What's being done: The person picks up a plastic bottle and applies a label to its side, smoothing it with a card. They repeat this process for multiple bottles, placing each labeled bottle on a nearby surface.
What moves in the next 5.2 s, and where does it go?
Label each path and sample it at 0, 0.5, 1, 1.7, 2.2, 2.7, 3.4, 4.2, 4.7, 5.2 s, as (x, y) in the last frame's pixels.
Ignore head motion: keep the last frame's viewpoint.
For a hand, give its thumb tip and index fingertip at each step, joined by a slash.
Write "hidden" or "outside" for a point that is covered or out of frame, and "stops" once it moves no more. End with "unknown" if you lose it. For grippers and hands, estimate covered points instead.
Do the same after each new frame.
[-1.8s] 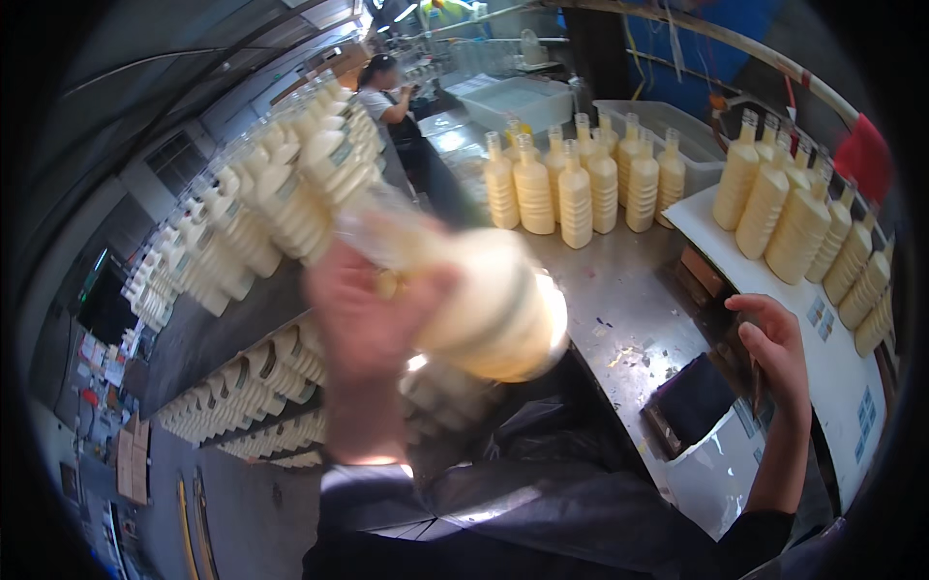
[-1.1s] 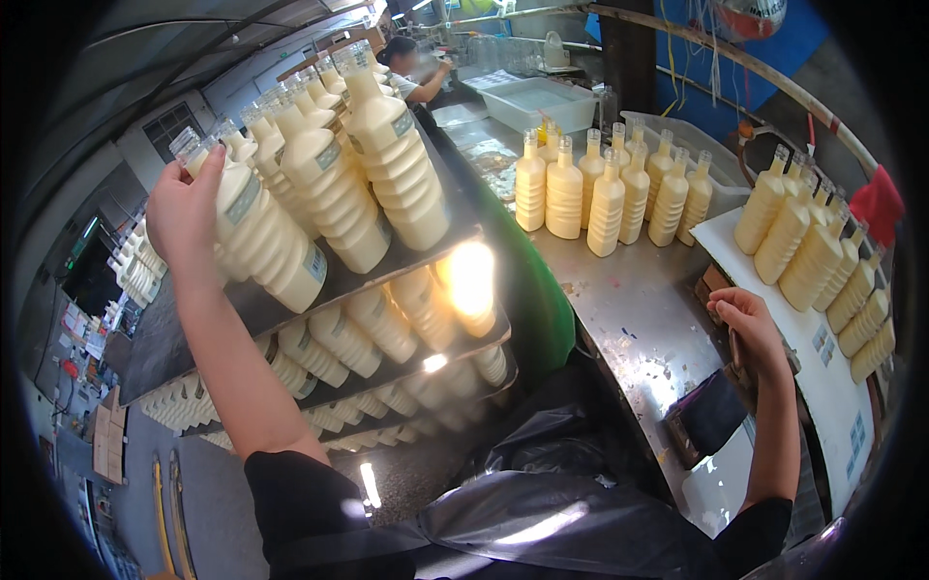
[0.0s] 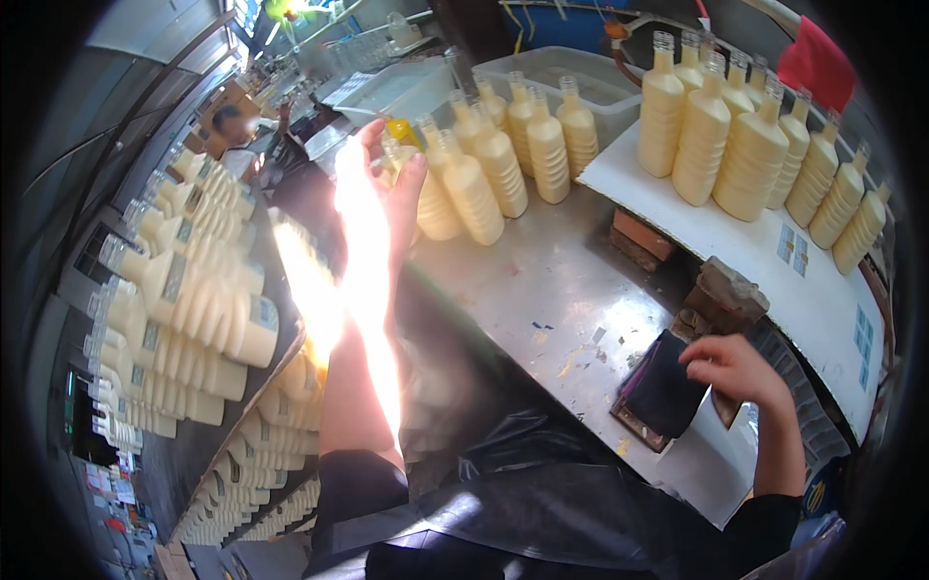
cream ribbed bottle: (472, 197) (478, 194) (499, 204) (697, 348) (695, 345) (682, 344) (693, 346) (704, 348) (705, 346) (718, 344)
brown smoothing card: (726, 405) (704, 431) (697, 431) (694, 440) hidden hidden hidden hidden hidden hidden
long blue label strip: hidden hidden hidden (740, 379) (740, 379) (740, 379) (740, 379) (725, 408) (712, 462) (699, 495)
left hand: (416, 161)/(375, 122) (469, 147)/(444, 143) (490, 163)/(473, 148) (707, 337)/(695, 272) (691, 374)/(676, 307) (655, 369)/(659, 303) (663, 381)/(668, 305) (679, 383)/(677, 308) (680, 380)/(674, 309) (667, 384)/(678, 330)
right hand: (693, 370)/(688, 364) (677, 396)/(679, 394) (680, 386)/(684, 385) (700, 379)/(709, 358) unknown

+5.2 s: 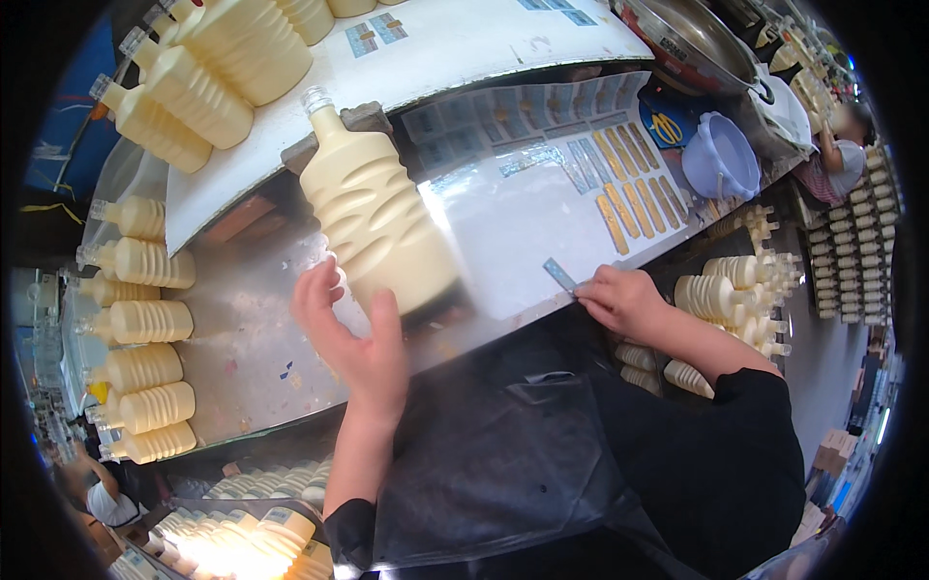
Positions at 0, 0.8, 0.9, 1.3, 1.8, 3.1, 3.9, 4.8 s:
brown smoothing card: hidden (514, 299) (492, 270) (449, 207) (446, 207) (450, 212) (459, 206) (483, 192)
long blue label strip: (562, 277) (408, 239) (377, 214) (347, 169) (353, 168) (356, 180) (361, 171) (357, 170)
left hand: (385, 294)/(326, 257) (389, 236)/(390, 230) (351, 221)/(346, 214) (316, 192)/(315, 197) (322, 181)/(317, 176) (320, 194)/(310, 180) (334, 191)/(323, 180) (393, 222)/(323, 194)
right hand: (584, 305)/(582, 289) (424, 252)/(404, 236) (406, 226)/(396, 226) (383, 156)/(391, 154) (391, 159)/(394, 157) (382, 155)/(388, 149) (392, 146)/(394, 141) (423, 132)/(417, 143)

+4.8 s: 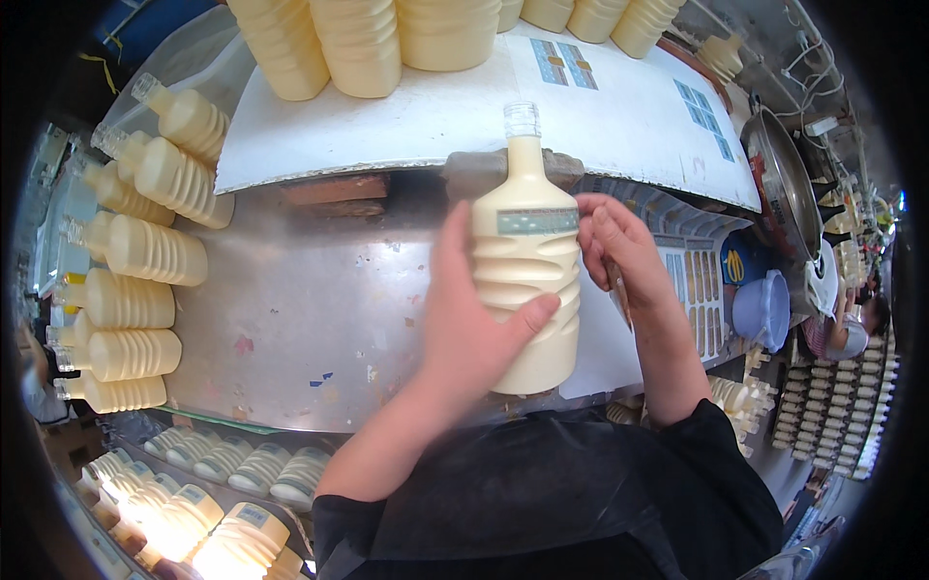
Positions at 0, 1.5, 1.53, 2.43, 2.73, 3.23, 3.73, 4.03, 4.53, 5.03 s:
cream ribbed bottle: (525, 275) (546, 272) (548, 272) (547, 274) (546, 274) (553, 270) (533, 275) stops
brown smoothing card: (618, 290) (592, 324) (595, 321) (576, 303) (590, 304) (588, 344) (587, 341) (602, 305) (594, 299) (601, 293)
long blue label strip: (537, 222) (503, 222) (504, 222) (506, 222) (501, 224) (506, 223) (513, 224) (524, 222) stops
left hand: (547, 293)/(461, 213) (517, 293)/(442, 210) (509, 283)/(438, 206) (469, 218)/(455, 193) (443, 215)/(448, 193) (497, 277)/(460, 205) (508, 282)/(444, 212) (471, 232)/(456, 197) (480, 217)/(468, 200) (459, 219)/(470, 198)
right hand: (592, 206)/(569, 205) (561, 246)/(549, 216) (562, 241)/(550, 213) (543, 213)/(542, 203) (567, 215)/(541, 202) (583, 251)/(565, 215) (577, 253)/(562, 214) (575, 222)/(558, 197) (558, 213)/(552, 197) (564, 215)/(555, 199)

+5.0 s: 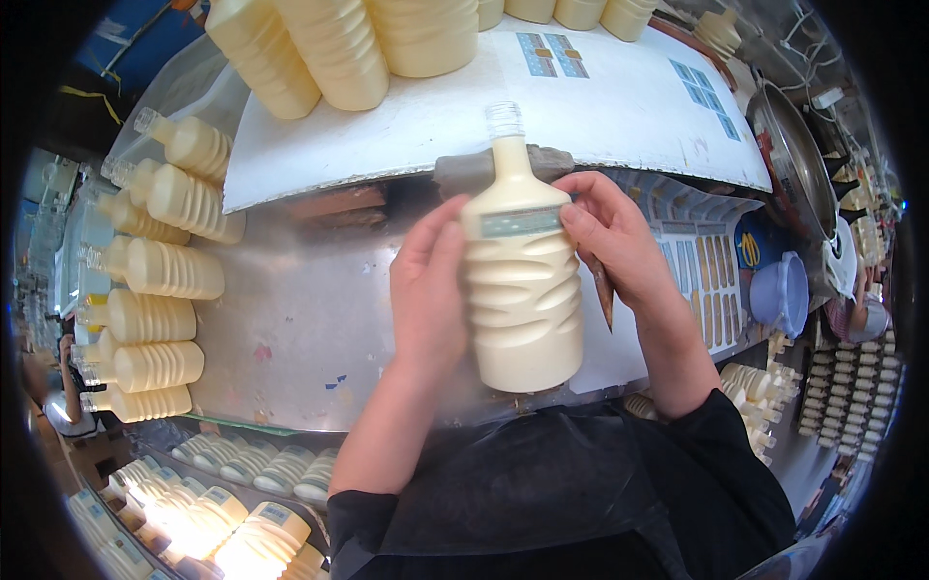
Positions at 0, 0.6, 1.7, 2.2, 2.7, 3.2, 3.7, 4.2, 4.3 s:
brown smoothing card: (602, 287) (602, 287) (601, 286) (595, 289) (584, 291) (596, 200) (556, 164) (557, 164) (530, 154)
left hand: (455, 222)/(466, 200) (481, 221)/(470, 201) (488, 225)/(475, 196) (479, 209)/(471, 197) (473, 209)/(466, 195) (419, 201)/(455, 188) (464, 214)/(473, 198) (439, 212)/(475, 191) (443, 211)/(480, 192)
right hand: (559, 211)/(552, 194) (559, 211)/(554, 195) (561, 207)/(556, 193) (560, 207)/(550, 194) (545, 202)/(540, 193) (604, 163)/(579, 148) (570, 159)/(575, 120) (577, 158)/(575, 116) (553, 157)/(554, 109)

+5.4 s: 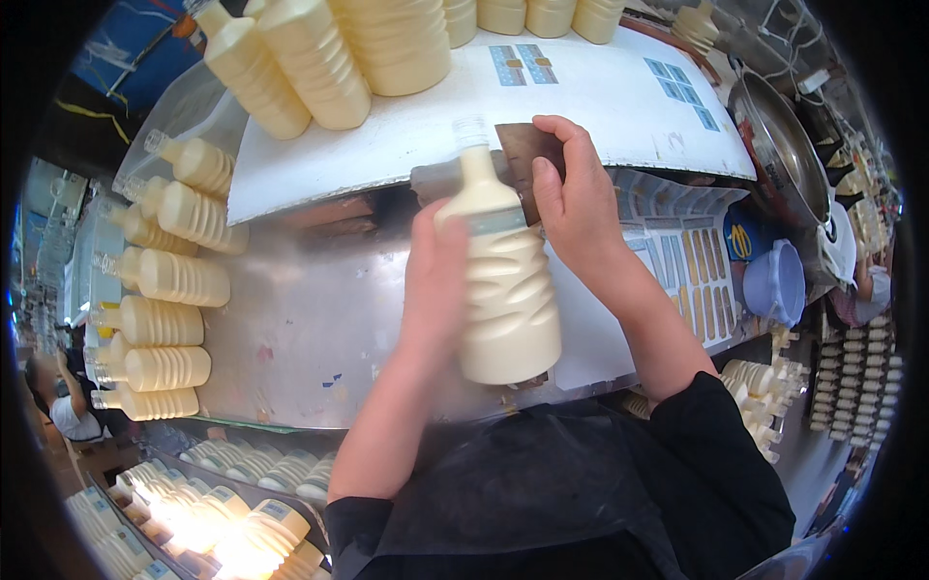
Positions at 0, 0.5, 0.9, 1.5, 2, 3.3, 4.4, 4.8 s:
cream ribbed bottle: (501, 275) (499, 271) (497, 272) (492, 284) (529, 346) (494, 275) stops
brown smoothing card: (525, 164) (537, 157) (530, 162) (457, 152) (419, 183) (553, 178) (565, 278) (563, 275)
long blue label strip: (493, 222) (493, 219) (488, 221) (465, 229) hidden (480, 225) (485, 221) (487, 222)
left hand: (453, 217)/(457, 204) (495, 281)/(440, 209) (516, 303)/(436, 220) (526, 294)/(452, 228) (530, 297)/(460, 225) (518, 309)/(419, 224) (517, 306)/(436, 223) (522, 306)/(442, 215)
right hand: (539, 163)/(540, 122) (549, 164)/(557, 121) (543, 166)/(550, 125) (470, 163)/(468, 129) (440, 195)/(431, 154) (555, 190)/(549, 148) (522, 200)/(513, 197) (512, 202)/(505, 202)

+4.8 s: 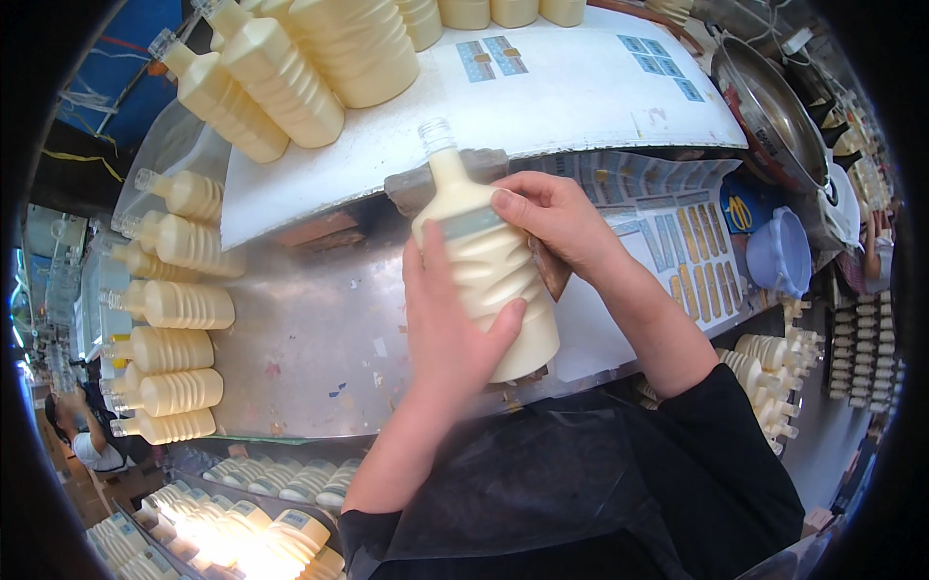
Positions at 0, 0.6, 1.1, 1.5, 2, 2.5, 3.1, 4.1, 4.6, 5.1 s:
cream ribbed bottle: (485, 271) (484, 271) (476, 261) (477, 250) (480, 271) (479, 268) (471, 272) stops
brown smoothing card: (552, 267) (551, 259) (450, 258) (503, 223) (550, 194) (531, 242) (644, 204) (665, 173) (678, 171) (683, 205)
long blue label strip: (469, 222) (469, 219) (472, 217) (467, 217) (461, 216) (459, 212) (452, 218) (446, 223) (442, 227) (445, 220)
small blue label: (688, 90) (688, 90) (688, 90) (688, 90) (688, 90) (688, 90) (688, 90) (689, 88) (659, 99) (664, 118)
left hand: (512, 303)/(421, 221) (509, 301)/(414, 229) (504, 297)/(444, 247) (495, 297)/(433, 240) (493, 298)/(411, 228) (497, 330)/(420, 268) (492, 343)/(418, 286) (489, 352)/(414, 289) stops
right hand: (491, 199)/(487, 200) (505, 185)/(493, 191) (474, 290)/(461, 278) (455, 272)/(436, 245) (554, 191)/(555, 172) (540, 250)/(534, 231) (627, 140)/(623, 116) (659, 117)/(662, 95) (679, 121)/(671, 115) (670, 154)/(673, 129)

